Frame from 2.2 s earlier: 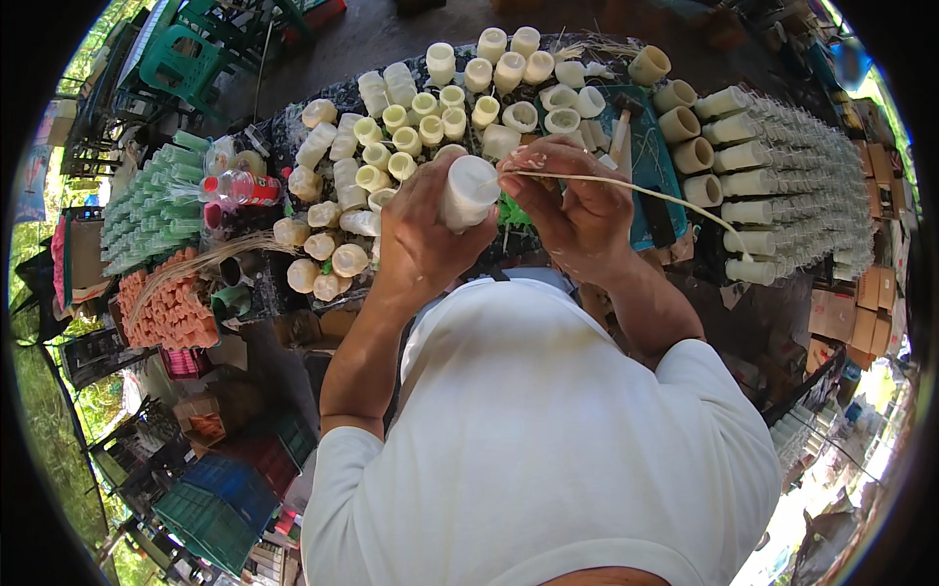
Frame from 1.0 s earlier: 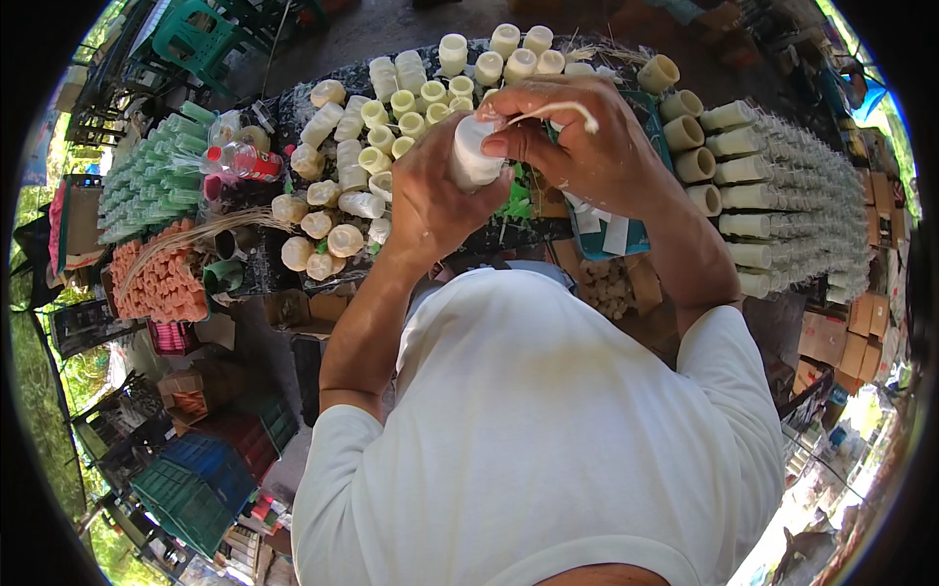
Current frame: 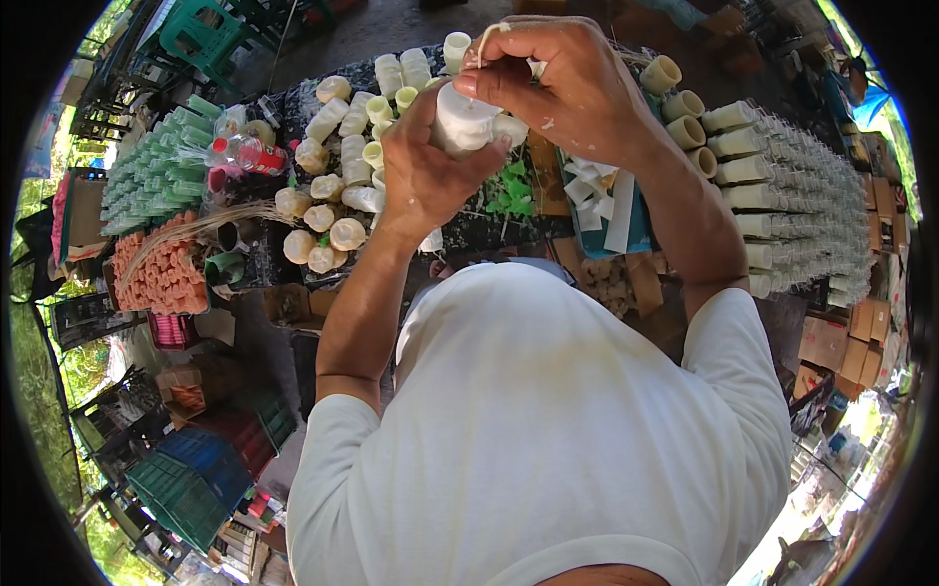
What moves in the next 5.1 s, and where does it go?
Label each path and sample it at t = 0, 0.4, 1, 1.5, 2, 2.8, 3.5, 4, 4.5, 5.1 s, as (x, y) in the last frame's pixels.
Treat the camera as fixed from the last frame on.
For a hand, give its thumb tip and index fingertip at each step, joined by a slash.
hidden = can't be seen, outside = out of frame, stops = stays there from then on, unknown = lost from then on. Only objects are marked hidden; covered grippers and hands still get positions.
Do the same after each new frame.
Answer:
white sculpted candle: (464, 119) (455, 113) (438, 84) (415, 45) (422, 28) (446, 80) (420, 193) (426, 248) (413, 242) (394, 205)
long waxed wick: (483, 42) (470, 31) (429, 9) hidden hidden outside (542, 183) hidden hidden hidden
thin metal awl: hidden hidden hidden hidden hidden hidden hidden (485, 218) (478, 223) (452, 216)
left hand: (501, 141)/(465, 87) (495, 133)/(464, 92) (483, 111)/(459, 74) outside outside (473, 105)/(450, 68) (396, 168)/(414, 171) (407, 224)/(423, 230) (388, 224)/(406, 227) (360, 193)/(377, 191)
right hand: (461, 86)/(472, 69) (462, 83)/(489, 67) (438, 40)/(456, 28) outside outside outside (564, 183)/(563, 184) (502, 234)/(506, 231) (511, 234)/(512, 234) (506, 235)/(485, 221)

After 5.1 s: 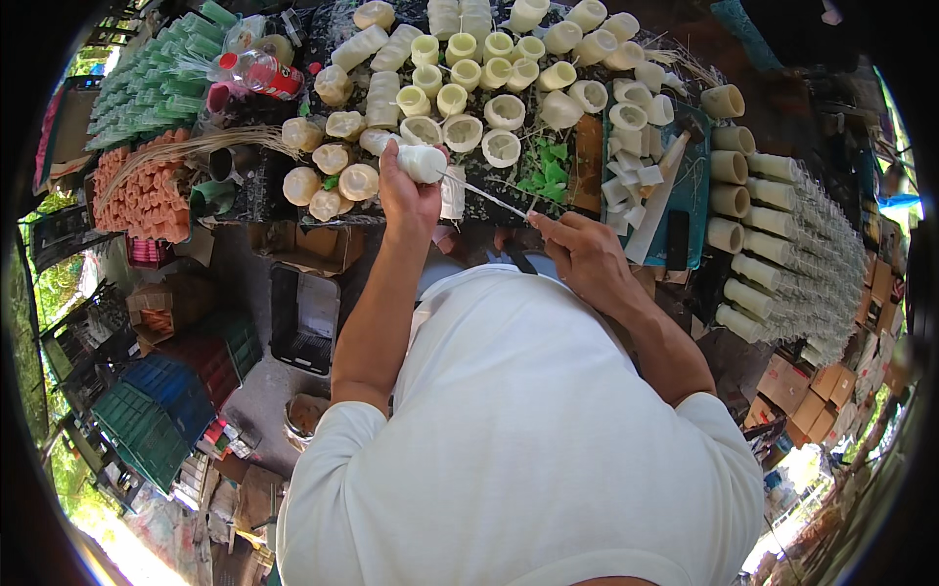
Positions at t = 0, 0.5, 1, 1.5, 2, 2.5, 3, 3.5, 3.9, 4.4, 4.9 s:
white sculpted candle: (421, 163) (418, 161) (445, 155) (443, 151) (467, 143) (454, 156) (456, 163) (461, 158) (447, 152) (423, 152) (430, 151)
thin metal awl: (496, 201) (500, 198) (500, 186) (497, 178) (514, 192) hidden hidden hidden (508, 189) (538, 239) hidden
left hand: (387, 142)/(404, 142) (390, 139)/(401, 139) (451, 159)/(430, 133) (447, 143)/(415, 122) (473, 142)/(425, 106) (484, 172)/(412, 127) (486, 178)/(417, 131) (474, 166)/(417, 122) (447, 141)/(407, 117) (413, 136)/(393, 125) (429, 141)/(395, 123)
right hand: (550, 237)/(531, 217) (549, 237)/(531, 210) (526, 223)/(514, 196) (513, 216)/(501, 184) (533, 214)/(520, 191) (530, 218)/(523, 201) (519, 217)/(512, 204) (505, 212)/(496, 207) (505, 200)/(511, 187) (701, 117)/(719, 47) (503, 195)/(513, 143)

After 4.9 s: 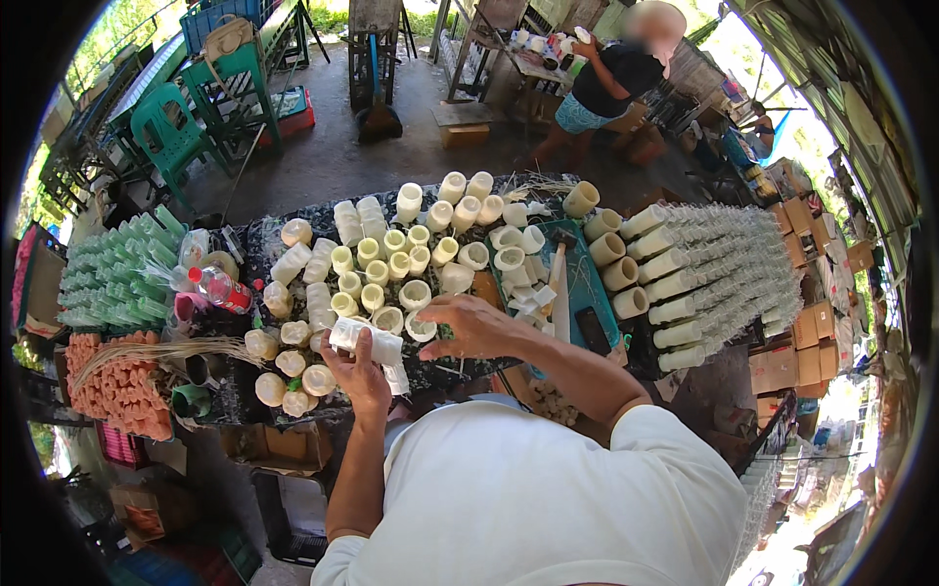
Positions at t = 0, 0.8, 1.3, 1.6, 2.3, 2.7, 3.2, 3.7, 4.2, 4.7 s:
white sculpted candle: (367, 341) (421, 339) (548, 301) (596, 284) (594, 282) (562, 291) (547, 300) (568, 271) (583, 277) (588, 276)
left hand: (364, 334)/(335, 326) (406, 336)/(408, 330) (396, 354)/(401, 362) (392, 367)/(394, 377) (427, 376)/(425, 374) (517, 312)/(512, 300) (514, 300)/(512, 298) (478, 285)/(477, 290) (389, 387)/(385, 388) (395, 381)/(395, 384)
right hand: (427, 357)/(422, 317) (437, 365)/(432, 313) (561, 316)/(554, 284) (608, 291)/(603, 272) (617, 283)/(592, 259) (588, 298)/(554, 268) (569, 311)/(537, 280) (583, 293)/(568, 257) (580, 295)/(599, 268) (580, 282)/(597, 269)

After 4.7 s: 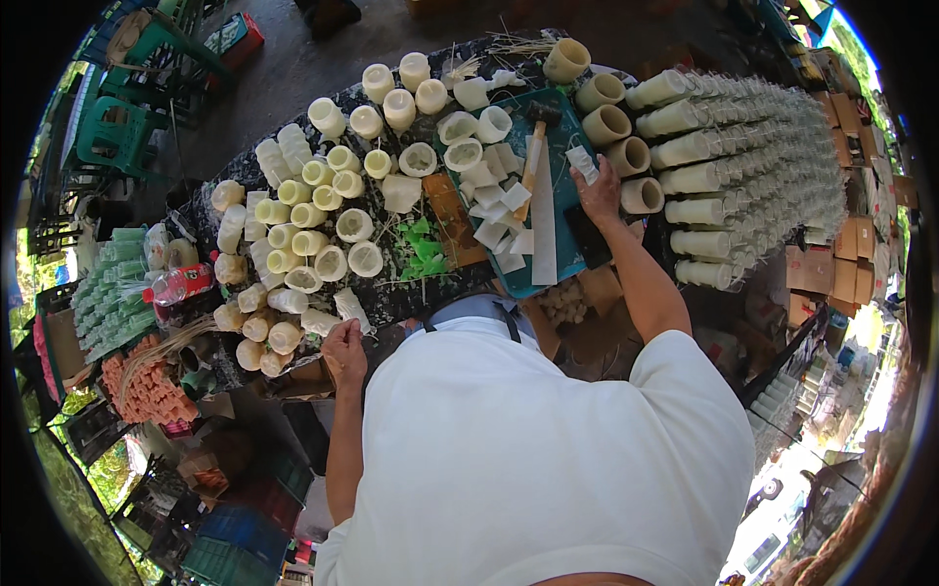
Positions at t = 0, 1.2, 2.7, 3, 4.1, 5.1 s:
wide translucent cup mold: (365, 259) (365, 259) (386, 264) (375, 254) (357, 256) (370, 255)
wide translucent cup mold: (332, 262) (332, 262) (332, 262) (327, 258) (368, 278) (340, 259)
left hand: (354, 321)/(358, 322) (387, 306)/(387, 306) (378, 298)/(353, 273) (347, 267)/(331, 256) (382, 299)/(356, 264) (362, 273)/(339, 266)
right hand: (573, 172)/(596, 153) (439, 250)/(443, 233) (387, 273)/(386, 263) (395, 273)/(381, 251) (383, 286)/(381, 260) (381, 247)/(383, 231)

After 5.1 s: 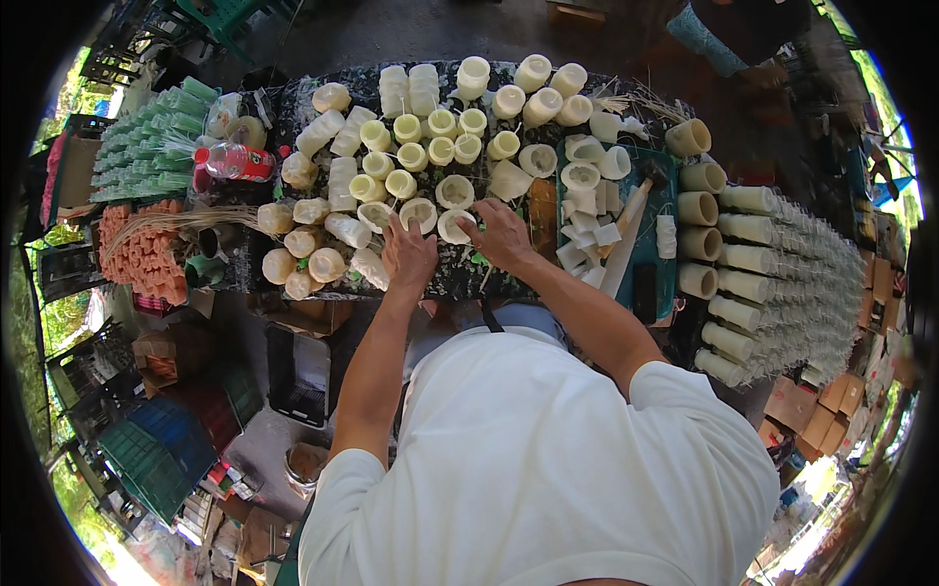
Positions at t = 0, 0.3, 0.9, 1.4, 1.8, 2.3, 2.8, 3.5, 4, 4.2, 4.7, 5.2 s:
left hand: (435, 239)/(415, 222) (577, 174)/(579, 163) (575, 255)/(578, 231) (349, 410)/(341, 410) (358, 415)/(351, 417) (387, 337)/(377, 332) (435, 285)/(443, 292) (401, 304)/(394, 292) (385, 315)/(375, 308) (387, 299)/(378, 294) (389, 275)/(362, 261) (414, 289)/(376, 264)
right hand: (469, 223)/(475, 209) (501, 249)/(498, 232) (503, 264)/(507, 243) (508, 273)/(511, 269) (485, 283)/(485, 279) (474, 287)/(477, 288) (457, 306)/(439, 287) (501, 248)/(512, 217) (450, 273)/(470, 244) (409, 272)/(440, 246) (396, 274)/(413, 242) (509, 101)/(506, 81)

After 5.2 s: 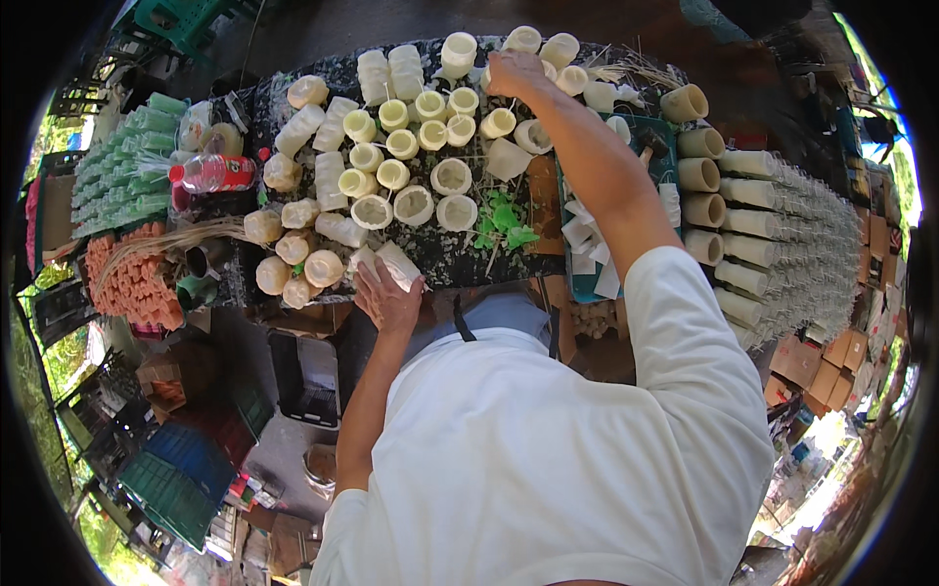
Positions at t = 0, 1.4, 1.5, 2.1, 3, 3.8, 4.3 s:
cream mold with candle inside: (491, 81) (465, 257) (465, 256) (465, 248) (466, 258) (474, 259) (500, 249)
left hand: (418, 281)/(376, 260) (449, 258)/(448, 248) (449, 258)/(446, 253) (442, 251)/(443, 255) (451, 263)/(449, 258) (456, 271)/(451, 259) (516, 289)/(475, 239)
right hand: (498, 77)/(493, 57) (476, 253)/(476, 248) (479, 251)/(482, 250) (480, 237)/(480, 244) (477, 252)/(473, 246) (487, 240)/(490, 244) (515, 249)/(513, 210)

